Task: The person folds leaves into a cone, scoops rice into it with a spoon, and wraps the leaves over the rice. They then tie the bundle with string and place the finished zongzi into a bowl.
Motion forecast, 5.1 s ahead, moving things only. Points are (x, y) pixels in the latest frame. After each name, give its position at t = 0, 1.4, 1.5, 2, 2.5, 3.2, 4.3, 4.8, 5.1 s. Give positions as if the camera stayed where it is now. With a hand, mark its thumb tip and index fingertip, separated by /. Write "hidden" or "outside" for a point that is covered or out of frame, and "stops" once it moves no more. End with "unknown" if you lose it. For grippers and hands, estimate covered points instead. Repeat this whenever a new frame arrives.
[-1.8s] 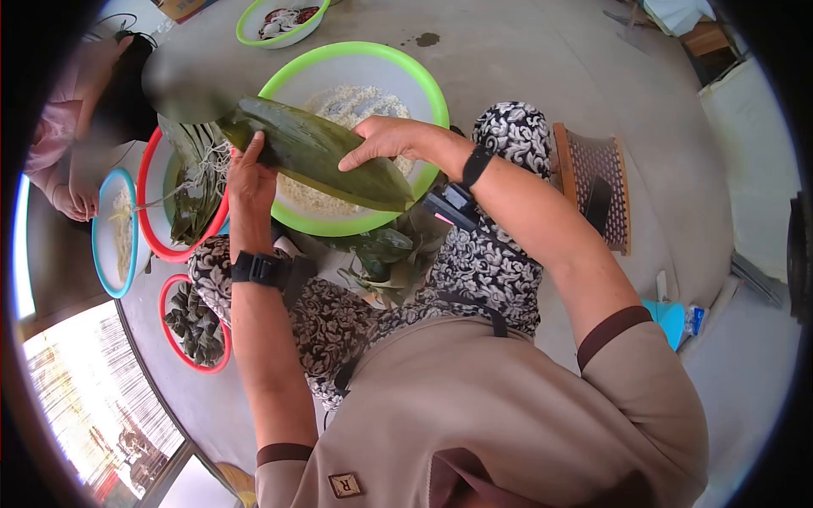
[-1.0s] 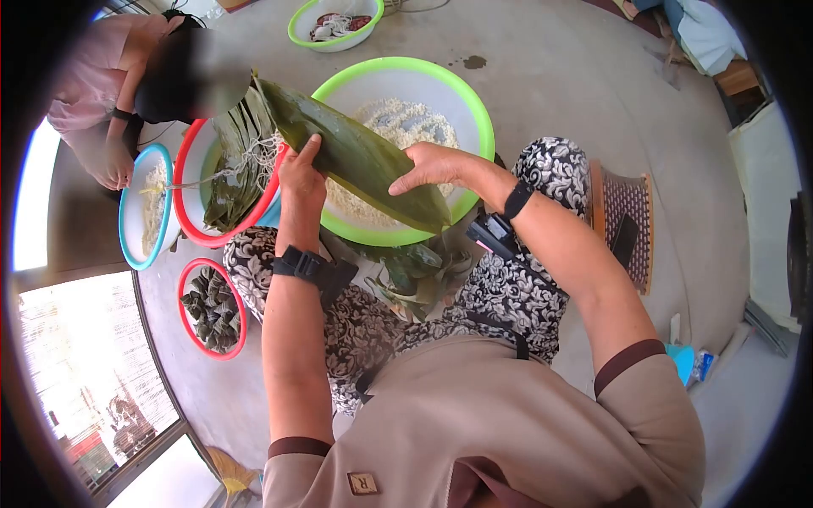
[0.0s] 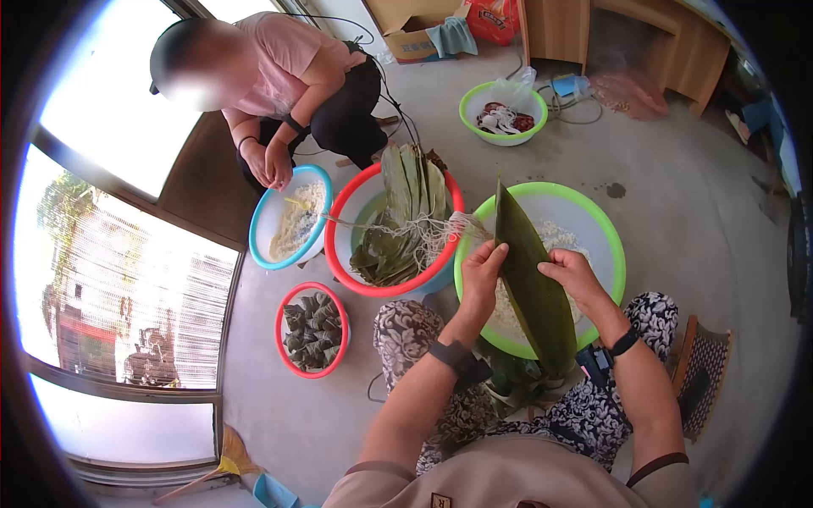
left hand: (505, 245)/(510, 241) (504, 247)/(500, 242) (507, 244)/(504, 238) (508, 246)/(506, 239) (508, 247)/(506, 240) (509, 246)/(509, 238) (504, 241)/(504, 228) (486, 231)/(489, 215) (491, 236)/(494, 234)

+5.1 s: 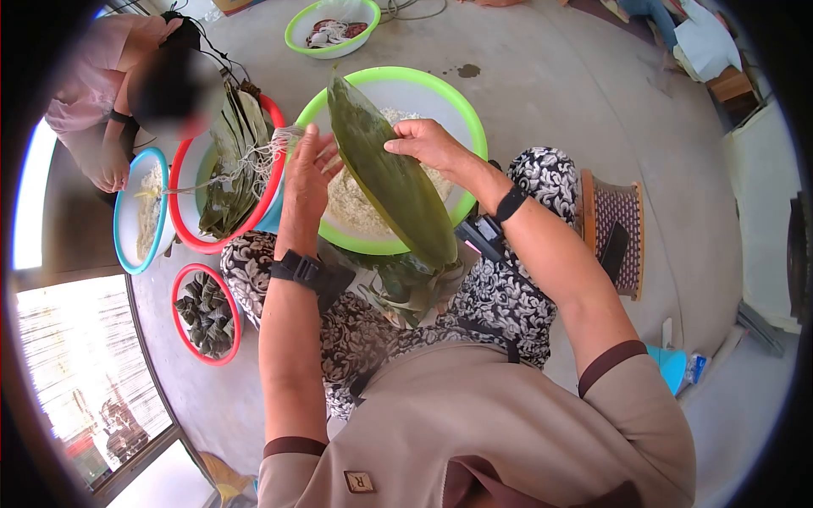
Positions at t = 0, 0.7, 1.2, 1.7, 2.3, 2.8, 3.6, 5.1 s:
green bamboo leaves: (389, 173) (391, 171) (387, 167) (384, 171) (395, 195) (402, 191) (401, 203) (402, 196)
left hand: (308, 131)/(317, 131) (358, 144)/(350, 134) (354, 147)/(348, 133) (352, 148)/(350, 131) (341, 155)/(347, 153) (341, 142)/(342, 136) (365, 153)/(366, 149) (365, 142)/(362, 139)
right hand: (388, 150)/(387, 152) (385, 136)/(388, 135) (387, 132)/(384, 123) (388, 127)/(384, 125) (388, 118)/(381, 130) (389, 131)/(392, 131) (381, 139)/(386, 146) (384, 138)/(387, 130)

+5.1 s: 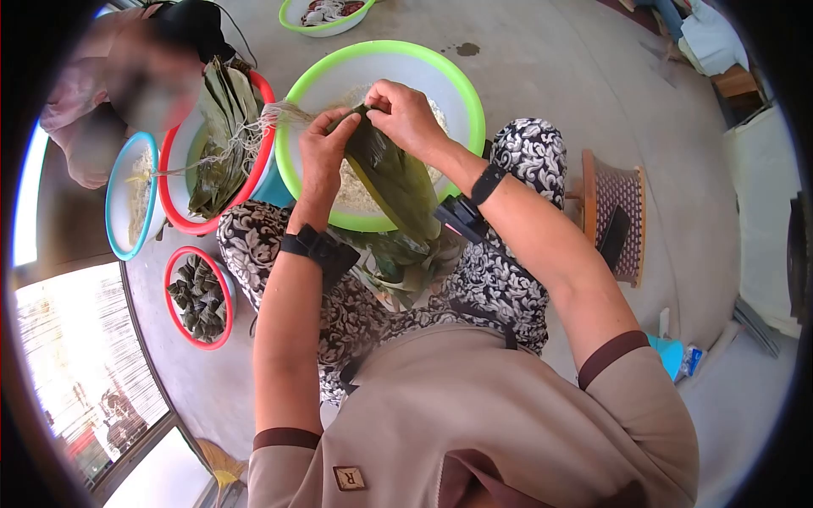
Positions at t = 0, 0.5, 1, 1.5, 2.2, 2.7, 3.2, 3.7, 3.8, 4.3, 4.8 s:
green bamboo leaves: (391, 171) (386, 167) (374, 185) (390, 185) (387, 170) (369, 171) (378, 163) (376, 169) (378, 174) (379, 176) (381, 166)
left hand: (354, 117)/(351, 114) (343, 122)/(340, 125) (342, 127)/(340, 129) (346, 117)/(346, 122) (357, 115)/(354, 98) (344, 109)/(351, 99) (359, 118)/(352, 100) (347, 122)/(353, 111) (347, 123)/(353, 113) (337, 119)/(348, 118) (331, 109)/(357, 107)
right hand: (373, 113)/(376, 105) (366, 129)/(369, 114) (361, 141)/(352, 123) (365, 133)/(357, 118) (363, 105)/(361, 99) (362, 93)/(356, 106) (371, 96)/(366, 103) (361, 116)/(359, 105) (358, 120)/(356, 111) (350, 141)/(346, 115) (370, 122)/(359, 107)

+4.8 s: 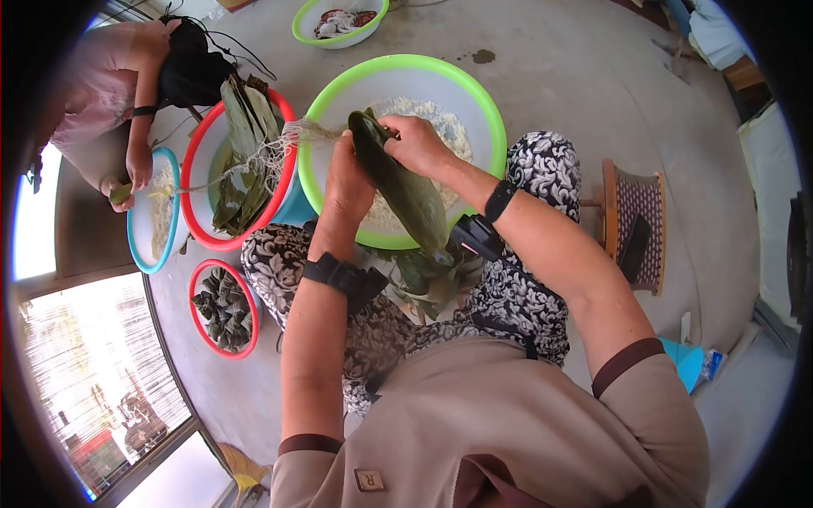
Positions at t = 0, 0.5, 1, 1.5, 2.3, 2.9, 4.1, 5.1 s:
green bamboo leaves: (401, 187) (404, 191) (398, 180) (403, 192) (402, 192) (395, 177) (365, 180) (329, 192)
left hand: (350, 132)/(375, 129) (347, 135)/(369, 128) (344, 132)/(367, 124) (352, 143)/(348, 116) (345, 141)/(347, 133) (347, 135)/(379, 127) (310, 146)/(342, 133) (271, 165)/(294, 149)
right hand: (389, 144)/(377, 128) (370, 154)/(373, 137) (389, 140)/(382, 130) (384, 154)/(369, 139) (388, 165)/(392, 155) (380, 146)/(376, 144) (373, 175)/(383, 170) (413, 219)/(407, 213)

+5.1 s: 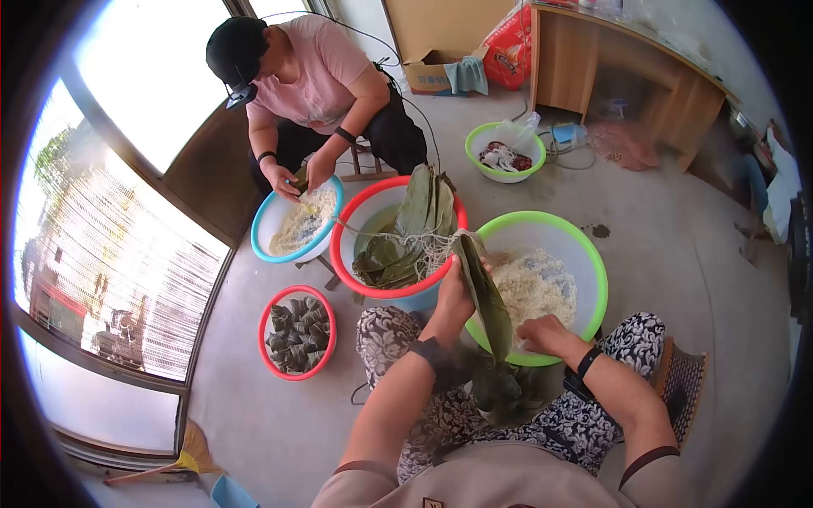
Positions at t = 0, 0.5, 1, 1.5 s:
white spoon: hidden (551, 315) (543, 331) (522, 317)
right hand: (528, 344)/(525, 338) (551, 312)/(558, 312) (542, 320)/(540, 323) (543, 305)/(537, 308)

